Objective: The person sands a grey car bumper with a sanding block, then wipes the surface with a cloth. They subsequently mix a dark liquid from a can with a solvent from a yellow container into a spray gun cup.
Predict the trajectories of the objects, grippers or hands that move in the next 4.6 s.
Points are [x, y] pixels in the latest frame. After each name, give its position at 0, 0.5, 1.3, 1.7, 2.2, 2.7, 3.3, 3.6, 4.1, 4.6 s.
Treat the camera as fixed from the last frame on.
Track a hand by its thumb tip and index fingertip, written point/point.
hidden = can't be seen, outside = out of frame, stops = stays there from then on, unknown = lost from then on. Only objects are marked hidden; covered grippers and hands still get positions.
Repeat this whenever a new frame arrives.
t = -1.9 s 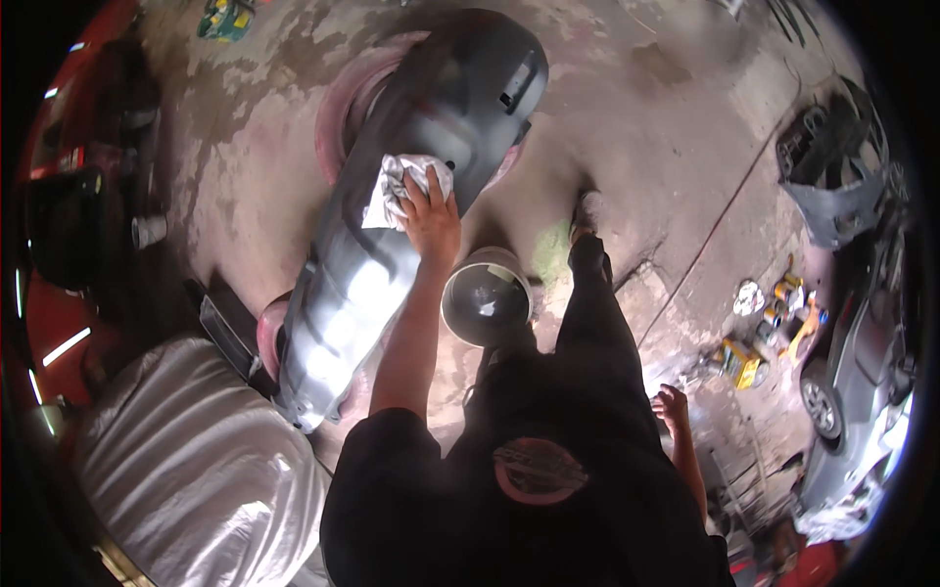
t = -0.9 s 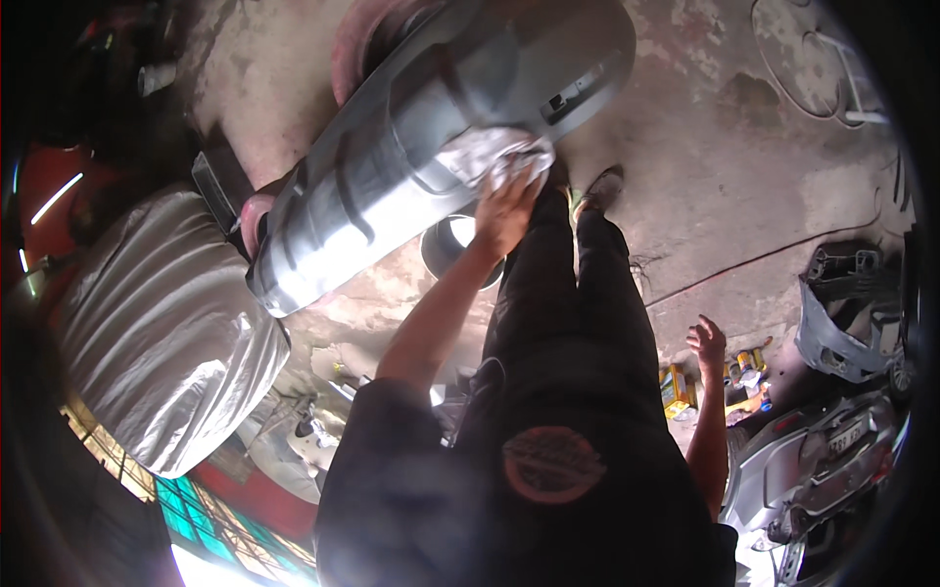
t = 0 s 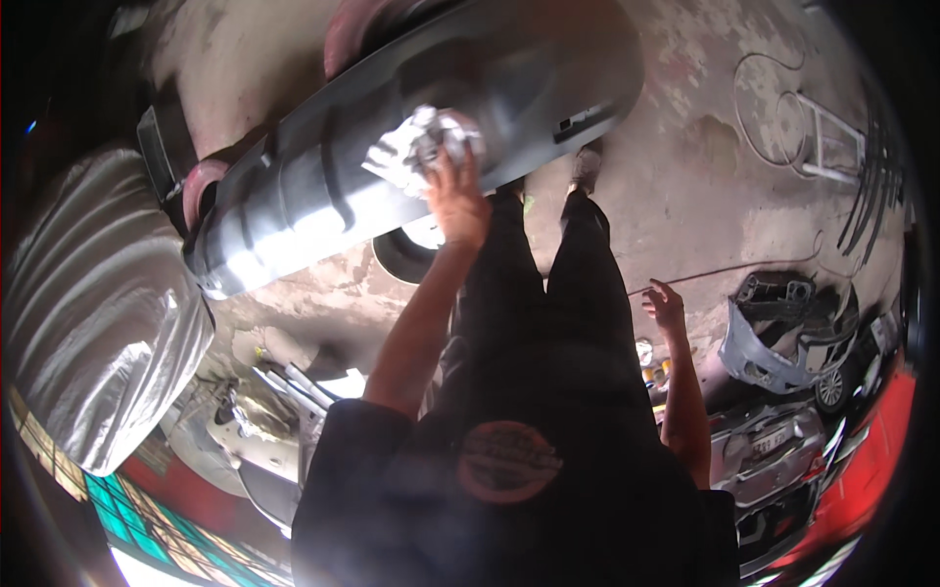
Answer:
white wiping cloth: [423, 148] [571, 235] [540, 176] [541, 191] [415, 182] [339, 193] [247, 240] [283, 216] [273, 265] [290, 251]
left hand: [474, 189]/[472, 143] [570, 241]/[568, 218] [534, 176]/[528, 164] [543, 192]/[534, 170] [456, 180]/[426, 153] [372, 197]/[345, 171] [265, 244]/[248, 230] [308, 219]/[288, 205] [286, 255]/[269, 242] [304, 231]/[283, 214]
right hand: [649, 290]/[649, 278] [711, 221]/[705, 209] [706, 231]/[701, 221] [703, 221]/[697, 211] [710, 209]/[705, 197] [696, 185]/[691, 171] [663, 174]/[658, 161] [653, 176]/[648, 164] [643, 157]/[636, 144] [678, 125]/[670, 112]

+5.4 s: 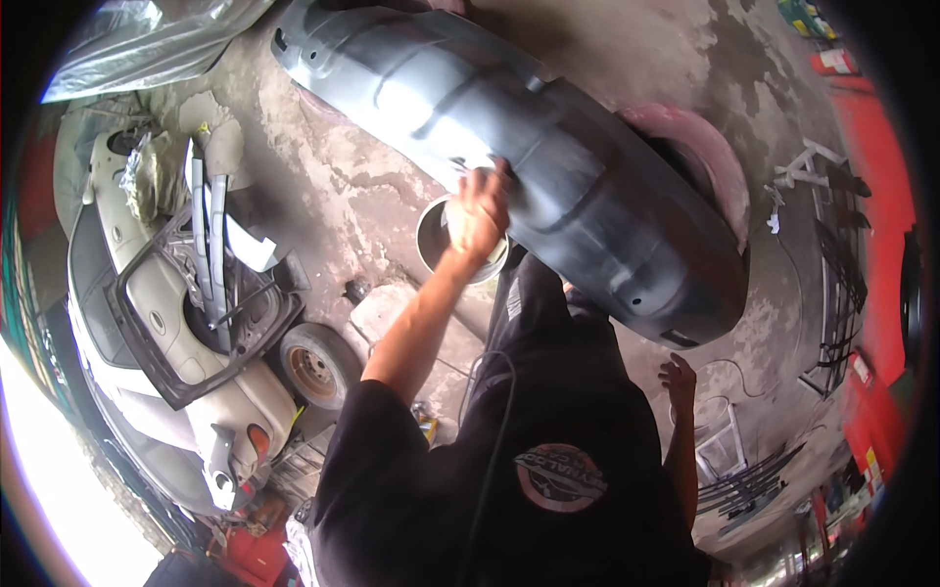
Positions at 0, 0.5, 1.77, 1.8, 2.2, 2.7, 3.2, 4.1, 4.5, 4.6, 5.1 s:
white wiping cloth: [479, 176] [409, 109] [449, 92] [477, 103] [608, 234] [636, 253] [681, 294] [593, 258] [651, 359] [657, 367] [604, 297]
left hand: [499, 196]/[496, 161] [428, 129]/[421, 99] [475, 115]/[482, 95] [496, 131]/[505, 113] [607, 282]/[631, 273] [639, 310]/[664, 302] [682, 318]/[698, 300] [597, 289]/[609, 261] [635, 376]/[653, 357] [640, 385]/[658, 359] [589, 323]/[590, 296]
right hand: [669, 365]/[670, 354] [661, 358]/[663, 347] [665, 346]/[667, 334] [664, 348]/[666, 336] [653, 376]/[653, 363] [667, 363]/[670, 349] [697, 390]/[699, 377] [680, 374]/[682, 362] [672, 378]/[675, 360] [665, 375]/[668, 352] [653, 379]/[658, 356]

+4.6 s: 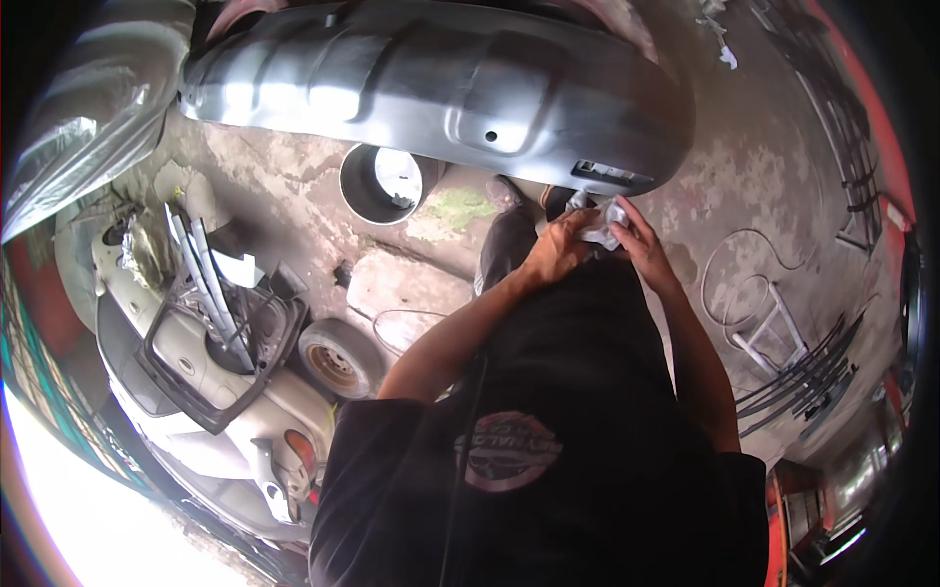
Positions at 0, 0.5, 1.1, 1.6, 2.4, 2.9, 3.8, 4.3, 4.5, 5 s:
white wiping cloth: [599, 222] [465, 152] [569, 192] [578, 259] [649, 267] [651, 246] [782, 176] [846, 172] [850, 155] [758, 110]
left hand: [584, 249]/[593, 210] [462, 185]/[452, 158] [572, 223]/[572, 192] [565, 272]/[574, 223] [644, 261]/[661, 247] [651, 242]/[663, 228] [790, 178]/[778, 163] [769, 110]/[758, 95] [766, 110]/[749, 94] [774, 132]/[770, 119]
right hand: [613, 228]/[613, 202] [600, 237]/[602, 211] [634, 283]/[638, 267] [599, 242]/[577, 227] [663, 287]/[672, 272] [619, 333]/[623, 326] [780, 194]/[788, 170] [842, 169]/[846, 167] [846, 158]/[847, 150] [740, 74]/[736, 58]

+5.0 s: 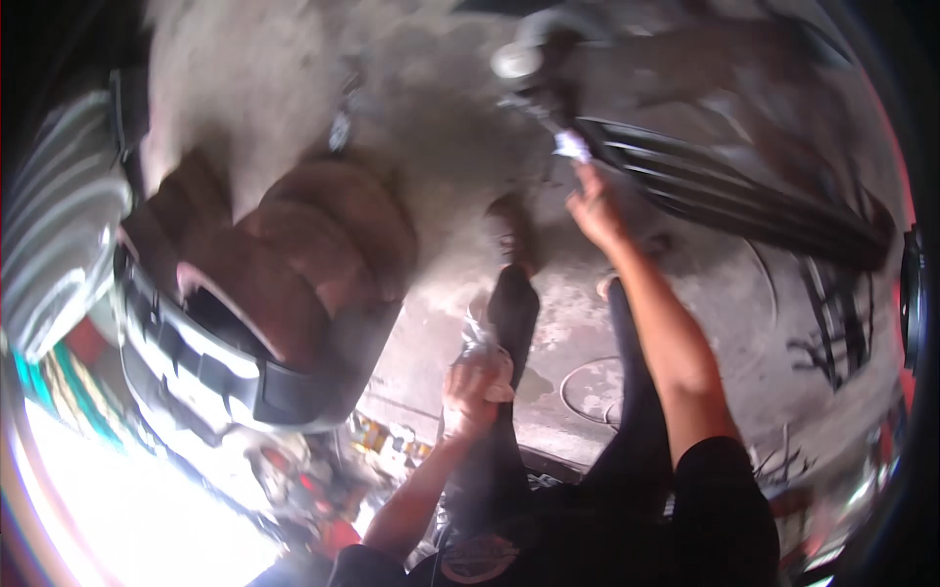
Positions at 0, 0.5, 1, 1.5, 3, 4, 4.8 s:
white wiping cloth: [482, 345] [465, 321] [497, 422] [455, 529] hidden hidden hidden
spray gun with metal cup: [532, 94] [536, 119] [428, 438] [415, 558] outside [397, 583] [382, 574]
white round cup lid: [514, 62] [524, 82] [349, 466] [364, 576] outside outside outside
left hand: [503, 380]/[498, 362] [490, 376]/[480, 337] [481, 411]/[459, 365] [433, 516]/[426, 501] [396, 581]/[363, 580] outside/[350, 583] [379, 583]/[332, 568]
right hand: [572, 195]/[577, 157] [551, 141]/[563, 137] [491, 427]/[469, 422] [464, 545]/[440, 521] [449, 561]/[421, 547] [465, 537]/[430, 530] [430, 538]/[404, 535]

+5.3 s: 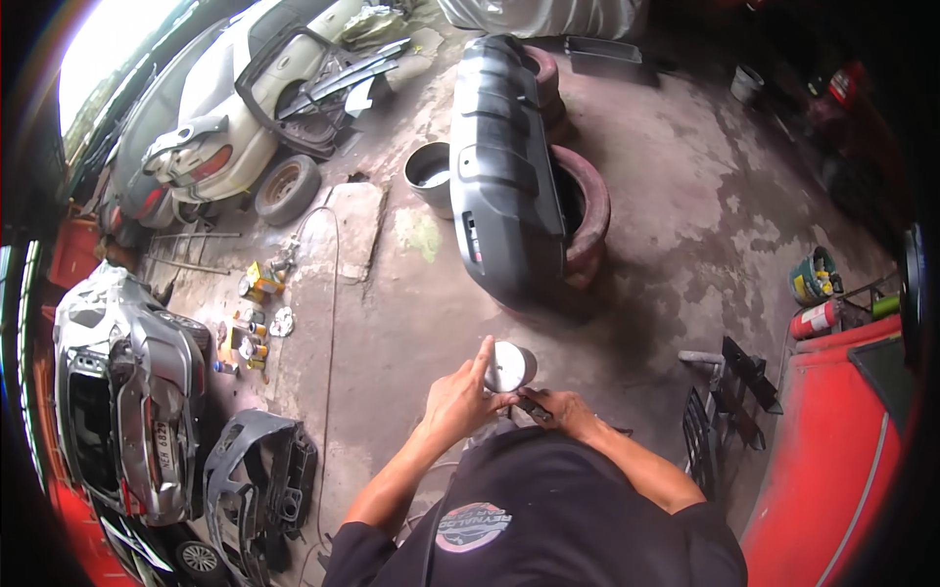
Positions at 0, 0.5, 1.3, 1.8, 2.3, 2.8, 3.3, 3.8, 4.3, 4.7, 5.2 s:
white wiping cloth: hidden [492, 444] [379, 410] [358, 366] [327, 348] [248, 345] [222, 332] stops
spray gun with metal cup: [526, 393] [528, 374] [391, 317] [296, 276] [261, 271] [259, 291] [271, 319] [284, 329] [286, 323] [278, 306] [274, 319]
white round cup lid: [505, 367] [522, 343] [389, 274] [295, 245] [261, 253] [258, 281] [268, 316] [261, 327] [256, 326] [284, 326] hidden
left hand: [516, 401]/[484, 336] [496, 422]/[482, 404] [363, 406]/[367, 404] [341, 362]/[349, 356] [315, 344]/[324, 342] [242, 343]/[244, 341] [214, 334]/[213, 338] [266, 331]/[259, 327] [260, 328]/[255, 328] [290, 326]/[282, 324] [252, 355]/[249, 354]
right hand: [533, 417]/[522, 386] [540, 401]/[529, 377] [405, 343]/[408, 339] [307, 292]/[309, 286] [268, 279]/[266, 273] [264, 295]/[262, 291] [279, 314]/[274, 316] [294, 321]/[286, 328] [295, 320]/[289, 320] [288, 309]/[283, 307] [283, 320]/[278, 318]

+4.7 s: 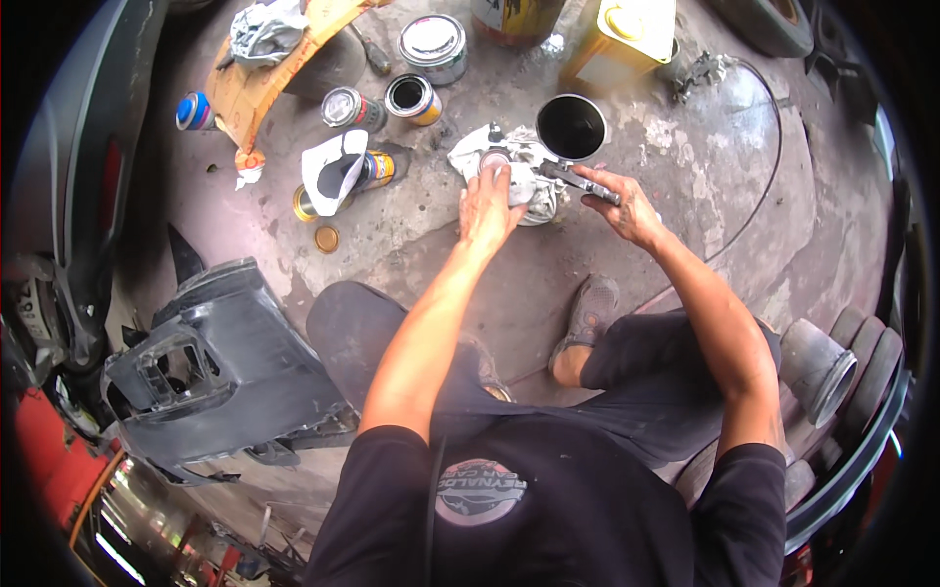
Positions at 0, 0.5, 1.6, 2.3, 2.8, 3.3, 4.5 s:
spray gun with metal cup: [576, 158] [526, 172] [473, 208] [479, 217] [494, 238] stops
white paint strainer: [335, 172] [339, 163] [456, 201] [459, 207] [446, 199] stops
open orange and blue can of dark paint: [376, 167] [376, 167] [376, 167] [376, 167] [376, 167] [367, 165] [394, 212]
left hand: [525, 205]/[505, 164] [343, 191]/[331, 178] [430, 237]/[435, 217] [447, 236]/[449, 217] [448, 249]/[453, 221] [392, 179]/[329, 155] [398, 238]/[390, 176]
right hand: [589, 201]/[577, 170] [551, 212]/[535, 180] [516, 241]/[483, 211] [521, 242]/[496, 213] [461, 176]/[462, 166] [468, 178]/[463, 166] [459, 175]/[458, 170]

